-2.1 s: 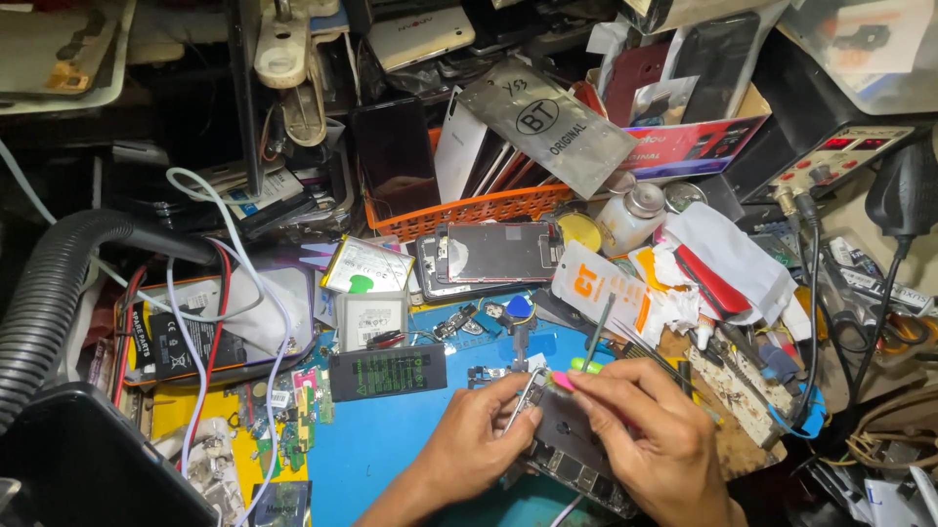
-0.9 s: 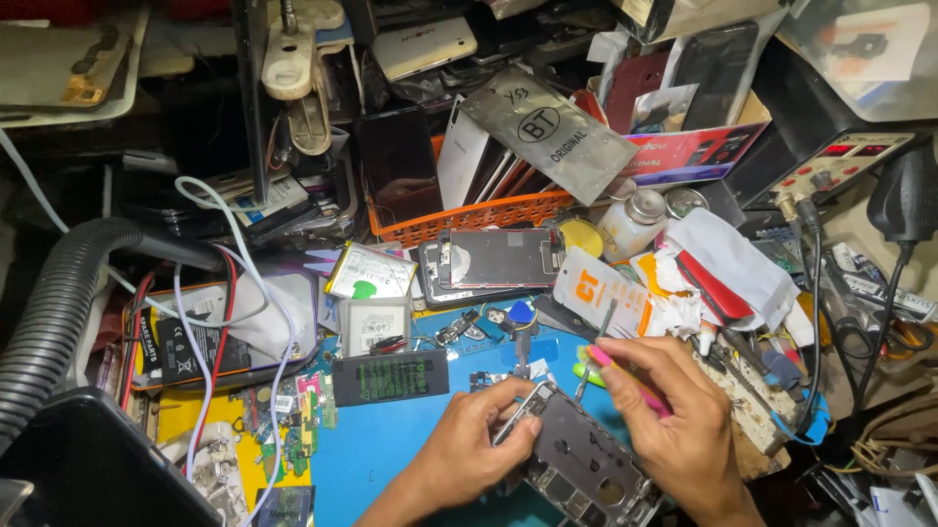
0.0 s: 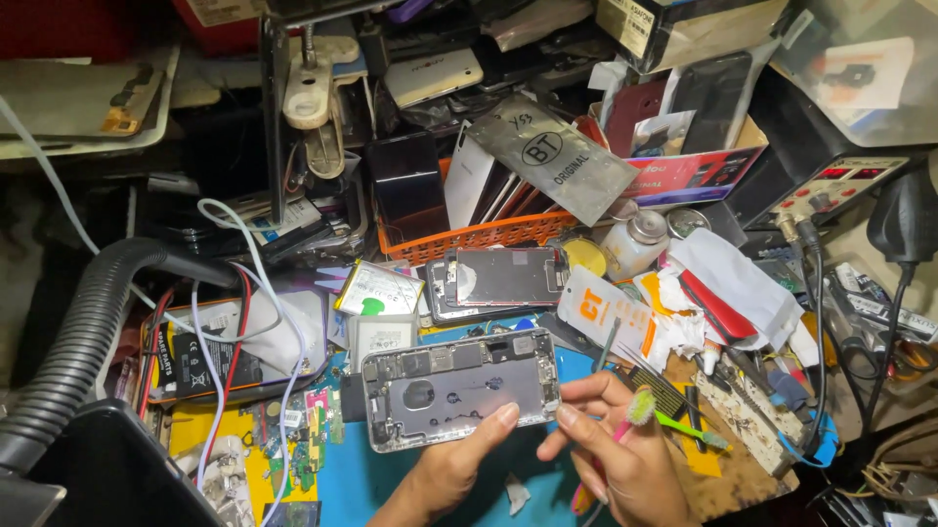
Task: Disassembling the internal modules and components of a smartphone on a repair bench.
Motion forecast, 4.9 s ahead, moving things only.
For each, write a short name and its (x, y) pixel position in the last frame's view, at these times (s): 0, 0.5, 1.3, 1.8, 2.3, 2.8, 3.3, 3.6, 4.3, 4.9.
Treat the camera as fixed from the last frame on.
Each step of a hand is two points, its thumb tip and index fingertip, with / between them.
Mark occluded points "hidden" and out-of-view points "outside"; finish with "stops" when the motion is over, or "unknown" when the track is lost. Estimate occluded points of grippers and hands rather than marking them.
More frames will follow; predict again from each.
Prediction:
opened silver smartphone housing: (460, 389) (477, 427) (469, 435) (469, 402) (469, 405) (476, 438) (445, 398) (450, 409) (516, 474) (522, 466)
pink toothbrush: (619, 436) (613, 429) (594, 413) (582, 429) (568, 441) (569, 441) (597, 430) (613, 431) (586, 433) (569, 433)
left hand: (510, 410)/(526, 378) (530, 430)/(536, 387) (513, 435)/(515, 352) (522, 443)/(541, 392) (509, 425)/(528, 399) (509, 485)/(528, 382) (496, 420)/(513, 365) (517, 437)/(517, 368) (556, 475)/(532, 387) (556, 475)/(529, 401)
right hand: (565, 409)/(559, 402) (554, 411)/(564, 399) (563, 410)/(567, 391) (557, 424)/(549, 404) (537, 441)/(532, 422) (535, 449)/(533, 435) (567, 429)/(566, 408) (564, 427)/(562, 401) (544, 433)/(541, 422) (544, 429)/(538, 415)

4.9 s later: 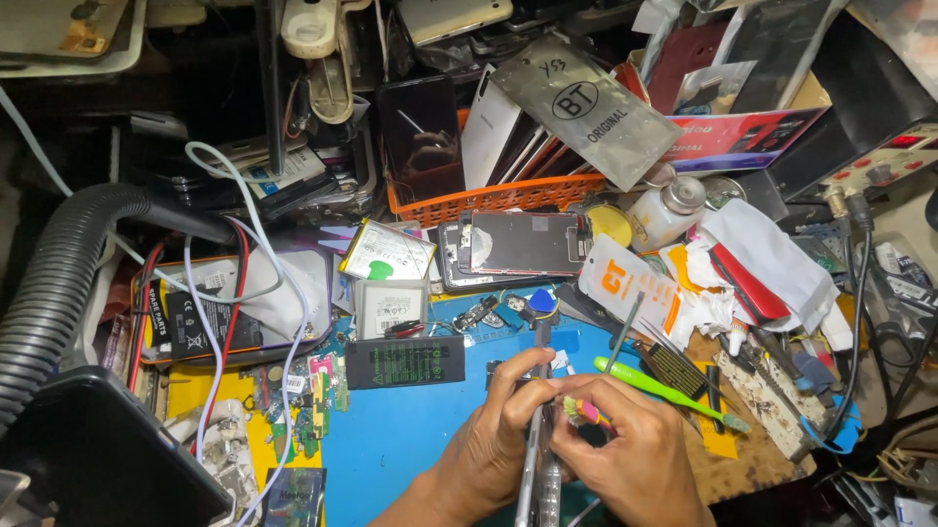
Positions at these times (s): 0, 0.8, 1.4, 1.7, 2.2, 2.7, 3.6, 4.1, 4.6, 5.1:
opened silver smartphone housing: (541, 446) (468, 400) (462, 358) (468, 359) (482, 336) (424, 428) (416, 421) (418, 421) (416, 448) (416, 452)
pink toothbrush: (594, 416) (661, 397) (626, 377) (663, 368) (691, 355) (681, 351) stops
dark precision screwdriver: hidden hidden hidden hidden hidden (662, 357) (657, 346) (655, 347) (657, 347) (707, 326)
left hand: (574, 455)/(554, 381) (561, 418)/(536, 325) (531, 401)/(551, 384) (531, 396)/(551, 349) (530, 390)/(529, 370) (416, 443)/(434, 431) (416, 432)/(410, 423) (413, 428)/(409, 405) (418, 459)/(368, 412) outside/(390, 415)
right hand: (565, 408)/(560, 394) (601, 384)/(608, 355) (607, 371)/(602, 347) (641, 355)/(645, 329) (680, 349)/(680, 324) (674, 371)/(665, 356) (651, 353)/(655, 342) (650, 353)/(655, 342) (649, 353)/(651, 338) (724, 316)/(737, 310)

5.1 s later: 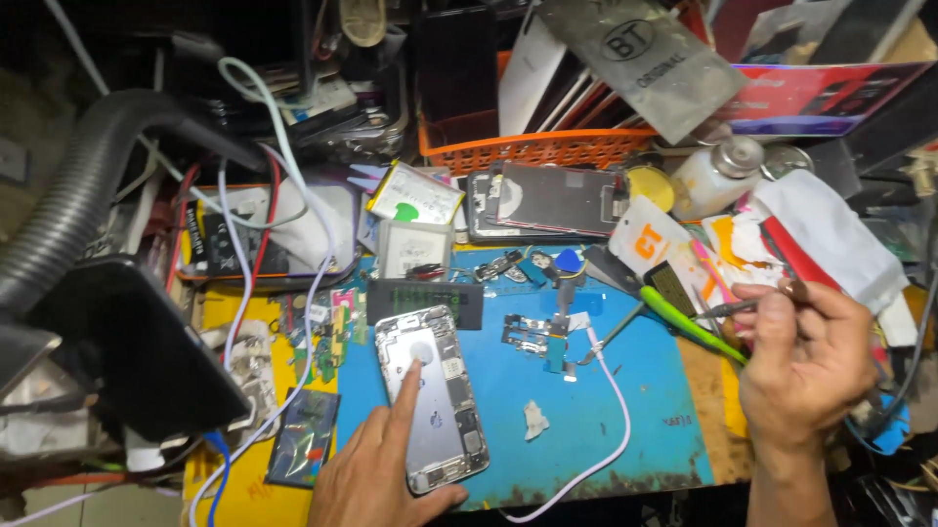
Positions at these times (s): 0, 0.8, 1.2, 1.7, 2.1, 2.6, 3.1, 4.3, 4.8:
opened silver smartphone housing: (431, 398) (445, 419) (441, 421) (460, 393) (451, 390) stops
dark precision screwdriver: (752, 303) (592, 364) (568, 393) (580, 375) (587, 378) (581, 374) (551, 372) (543, 358) (549, 367)
left hand: (471, 494)/(409, 360) (497, 510)/(425, 404) (451, 524)/(469, 437) (526, 463)/(486, 386) (527, 441)/(483, 370) (525, 440)/(507, 402) (521, 439)/(507, 401) (517, 435)/(501, 428) (518, 440)/(506, 422)
right hand: (774, 294)/(790, 289) (606, 365)/(628, 323) (568, 403)/(594, 354) (573, 386)/(595, 343) (584, 384)/(597, 347) (581, 383)/(604, 347) (541, 381)/(551, 351) (533, 374)/(534, 335) (535, 380)/(536, 352)

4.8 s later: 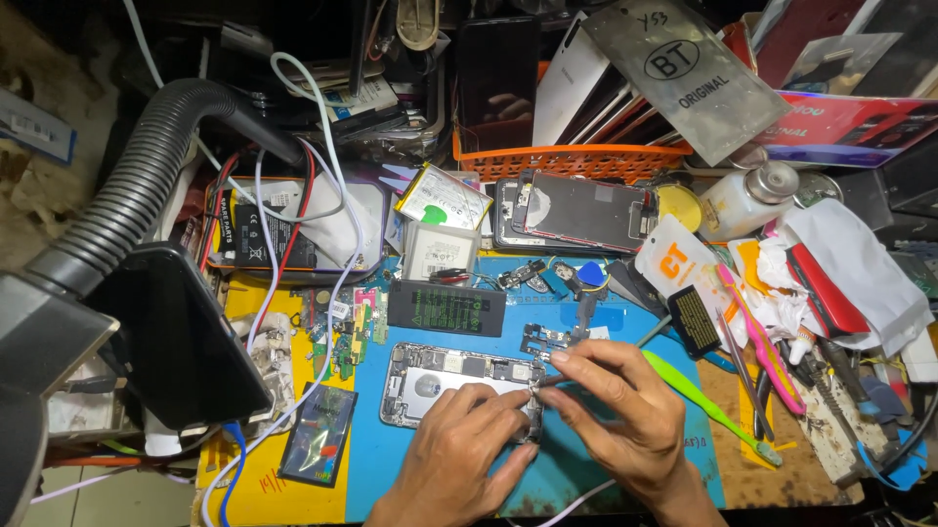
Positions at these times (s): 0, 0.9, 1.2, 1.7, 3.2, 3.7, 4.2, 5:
dark precision screwdriver: (572, 375) (579, 380) (579, 379) (580, 361) (565, 350) (577, 364) (581, 367) (579, 391)
left hand: (533, 445)/(521, 427) (531, 442)/(519, 430) (532, 442)/(519, 428) (514, 418)/(507, 401) (482, 346)/(488, 341) (487, 386)/(498, 367) (488, 390)/(496, 355) (512, 451)/(485, 356)
right hand: (556, 386)/(560, 359) (574, 386)/(589, 362) (572, 386)/(586, 361) (586, 372)/(609, 342) (574, 360)/(596, 333) (590, 362)/(609, 332) (591, 365)/(612, 335) (573, 396)/(590, 374)

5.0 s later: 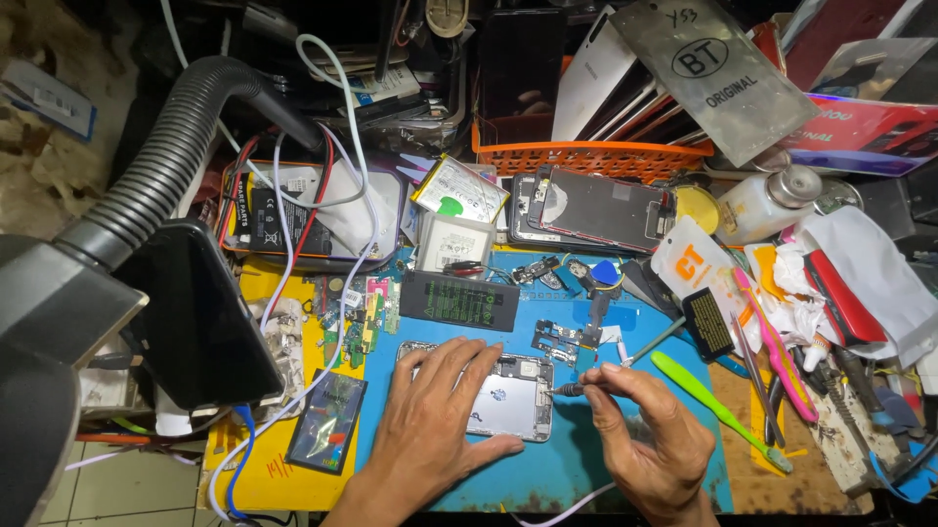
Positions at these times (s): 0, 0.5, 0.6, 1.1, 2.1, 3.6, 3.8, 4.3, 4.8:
dark precision screwdriver: (594, 388) (580, 389) (576, 388) (588, 386) (582, 386) (584, 363) (591, 358) (608, 359) (608, 390)
left hand: (521, 446)/(497, 349) (521, 446)/(499, 353) (522, 445)/(499, 354) (530, 415)/(523, 386) (539, 425)/(527, 412) (530, 376)/(522, 368) (521, 362)/(514, 363) (516, 344)/(512, 339) (508, 405)/(508, 390)
right hand: (587, 393)/(606, 371) (564, 392)/(568, 369) (569, 400)/(561, 374) (569, 388)/(577, 361) (563, 399)/(567, 373) (596, 377)/(622, 338) (600, 370)/(628, 334) (616, 371)/(647, 335) (609, 401)/(638, 367)

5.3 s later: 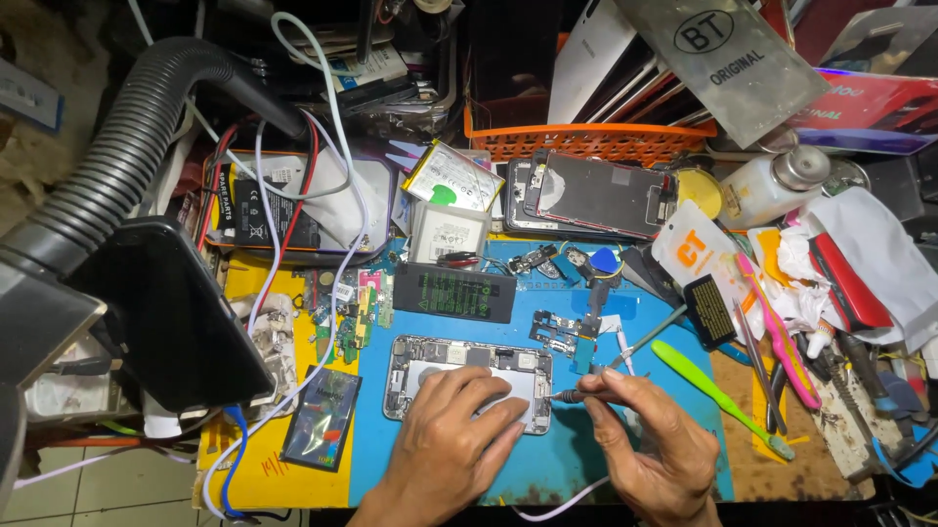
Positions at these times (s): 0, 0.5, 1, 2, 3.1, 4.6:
dark precision screwdriver: (592, 394) (581, 400) (579, 396) (585, 388) (597, 390) (688, 355)
left hand: (520, 423)/(522, 405) (522, 420)/(521, 405) (527, 429)/(528, 402) (531, 432)/(536, 401) (531, 428)/(527, 396) (471, 356)/(463, 355)
right hand: (589, 404)/(607, 374) (562, 411)/(582, 384) (567, 404)/(566, 379) (582, 399)/(585, 367) (603, 402)/(618, 367) (673, 358)/(669, 322)

